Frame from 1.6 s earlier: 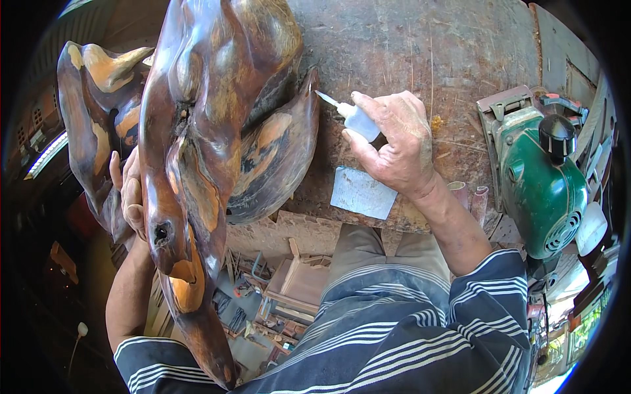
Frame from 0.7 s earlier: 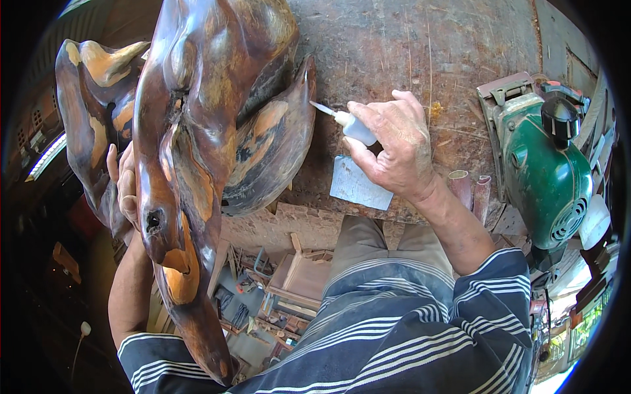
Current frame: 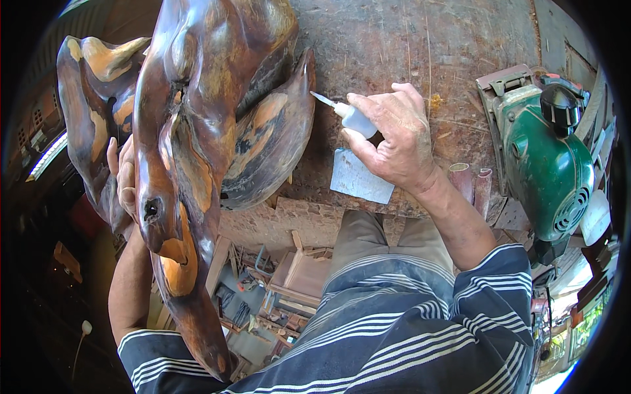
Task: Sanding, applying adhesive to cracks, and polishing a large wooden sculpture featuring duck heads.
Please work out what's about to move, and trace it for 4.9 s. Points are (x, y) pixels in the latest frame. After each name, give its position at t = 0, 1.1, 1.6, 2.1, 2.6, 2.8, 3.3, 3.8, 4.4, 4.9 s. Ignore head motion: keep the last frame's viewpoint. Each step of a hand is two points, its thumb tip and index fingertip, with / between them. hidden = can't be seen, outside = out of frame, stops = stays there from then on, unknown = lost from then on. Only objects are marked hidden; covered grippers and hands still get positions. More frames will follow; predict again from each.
large carved wooden sculpture: (191, 116) (193, 107) (187, 115) (182, 132) (197, 124) (185, 188) (174, 121) (177, 107) (174, 110) (174, 161)
small white glue bottle: (357, 120) (359, 162) (434, 120) (427, 141) (310, 220) (293, 229) (290, 231) (272, 229) (278, 225) (285, 219)
left hand: (144, 176)/(152, 135) (155, 164)/(149, 132) (131, 187)/(149, 125) (145, 159)/(147, 131) (125, 106)/(162, 82) (142, 197)/(148, 171) (114, 122)/(97, 99) (95, 131)/(87, 106) (89, 170)/(90, 137) (116, 233)/(117, 187)
right hand: (354, 131)/(352, 97) (362, 166)/(351, 139) (426, 125)/(437, 100) (420, 138)/(436, 107) (307, 207)/(318, 194) (289, 211)/(299, 204) (286, 211)/(295, 208) (267, 211)/(272, 203) (275, 204)/(282, 197) (282, 199)/(290, 189)

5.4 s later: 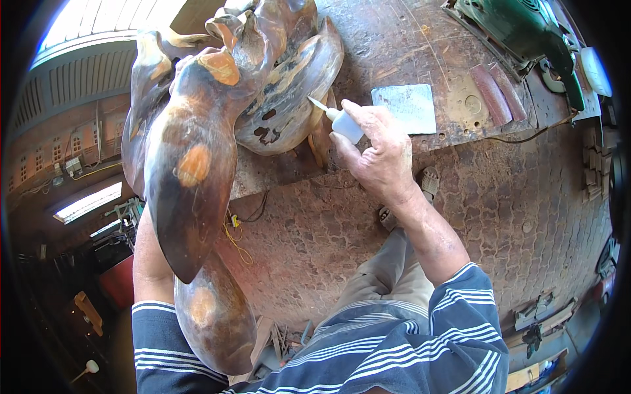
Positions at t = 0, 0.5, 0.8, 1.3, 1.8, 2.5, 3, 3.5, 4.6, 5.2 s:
large carved wooden sculpture: (225, 87) (223, 88) (219, 92) (227, 92) (236, 92) (251, 81) (210, 98) (207, 88) (211, 60) (224, 62)
small white glue bottle: (346, 125) (356, 110) (353, 103) (375, 70) (431, 65) (446, 51) stops
light blue sandpaper sheet: (406, 108) (406, 108) (406, 108) (406, 108) (406, 108) (398, 118) (400, 142) (345, 227) (325, 73) (319, 34)
left hand: (226, 89)/(215, 64) (226, 78)/(224, 57) (214, 78)/(208, 62) (217, 66)/(214, 51) (198, 62)/(217, 50) (196, 61)/(222, 52) (188, 80)/(191, 68) (167, 129)/(164, 114) (235, 2)/(251, 13) outside/(264, 10)
right hand: (341, 134)/(346, 101) (348, 121)/(354, 88) (345, 116)/(349, 83) (369, 81)/(376, 53) (426, 71)/(432, 52) (381, 158)/(394, 106) (410, 163)/(403, 139) (351, 235)/(354, 224) (318, 95)/(314, 70) (325, 57)/(319, 42)

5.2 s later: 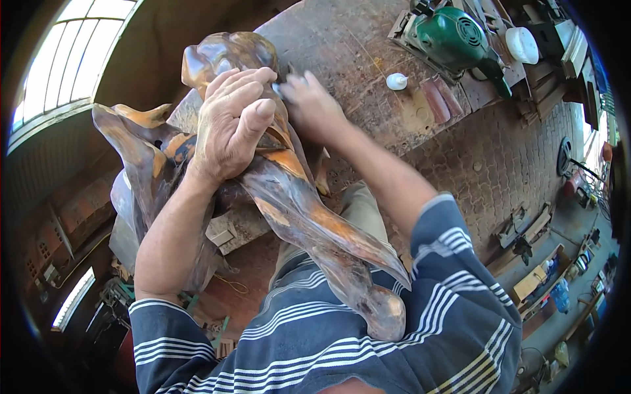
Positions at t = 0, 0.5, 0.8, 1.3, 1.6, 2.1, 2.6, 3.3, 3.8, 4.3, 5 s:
large carved wooden sculpture: (261, 163) (255, 162) (250, 164) (252, 161) (251, 160) (252, 158) (255, 159) (254, 161) (256, 158) (253, 154) (248, 158)
light blue sandpaper sheet: (281, 91) (315, 103) (308, 133) (300, 110) (303, 77) (316, 96) (288, 88) (309, 124) (295, 92) (298, 93) (304, 120)
left hand: (278, 107)/(263, 98) (265, 108)/(257, 84) (262, 108)/(252, 90) (262, 109)/(252, 100) (260, 107)/(254, 97) (263, 103)/(254, 93) (267, 99)/(256, 97) (261, 105)/(251, 98) (253, 101)/(254, 74) (254, 100)/(256, 73) (254, 102)/(249, 88)
right hand: (289, 109)/(278, 96) (290, 140)/(281, 110) (292, 170)/(278, 143) (299, 140)/(295, 118) (293, 89)/(295, 86) (309, 109)/(308, 101) (297, 114)/(291, 96) (290, 164)/(283, 139) (290, 116)/(285, 93) (293, 131)/(288, 95) (287, 173)/(271, 149)

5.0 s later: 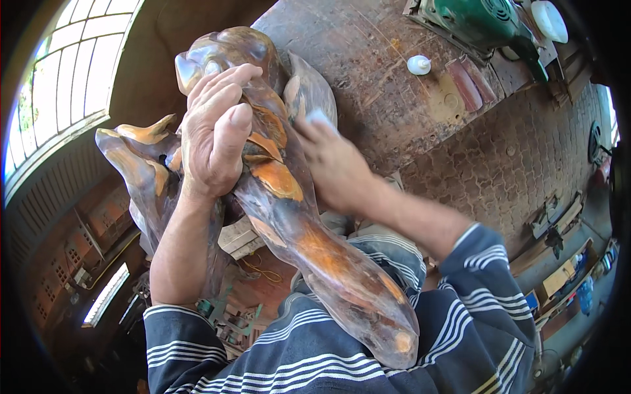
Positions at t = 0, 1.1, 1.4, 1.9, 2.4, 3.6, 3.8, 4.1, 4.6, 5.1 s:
large carved wooden sculpture: (251, 172) (252, 174) (256, 172) (256, 171) (254, 169) (259, 124) (252, 124) (242, 135) (258, 143) (251, 142)
light blue sandpaper sheet: (317, 120) (307, 131) (319, 81) (302, 69) (300, 144) (284, 201) (302, 175) (329, 136) (238, 207) (318, 144)
left hand: (248, 109)/(248, 87) (250, 108)/(248, 96) (250, 102)/(247, 94) (254, 87)/(262, 58) (262, 52)/(268, 56) (231, 29)/(238, 27) (240, 51)/(239, 23) (233, 32)/(245, 38) (245, 39)/(268, 51) (228, 44)/(248, 34)
right hand: (307, 175)/(288, 148) (318, 143)/(304, 115) (325, 92)/(318, 77) (311, 80)/(304, 66) (309, 163)/(304, 142) (285, 202)/(300, 185) (305, 120)/(310, 98) (318, 141)/(316, 126) (247, 209)/(246, 191) (313, 158)/(328, 133)

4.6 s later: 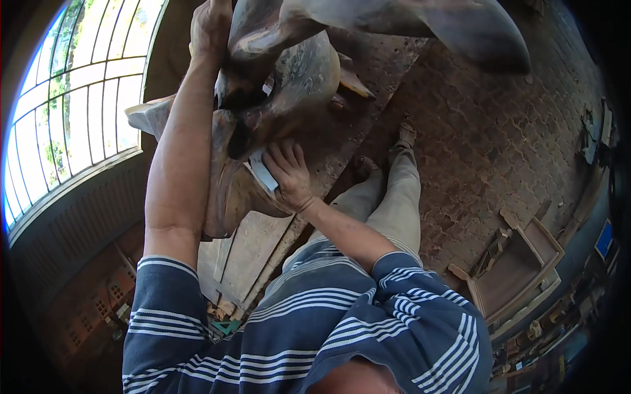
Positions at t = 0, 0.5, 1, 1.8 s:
large carved wooden sculpture: (256, 71) (251, 74) (253, 78) (251, 86)
light blue sandpaper sheet: (263, 172) (310, 55) (274, 178) (294, 100)
left hand: outside/(242, 1) outside outside/(232, 6) outside
right hand: (275, 175)/(267, 150) (311, 71)/(313, 42) (292, 181)/(273, 159) (298, 121)/(285, 100)

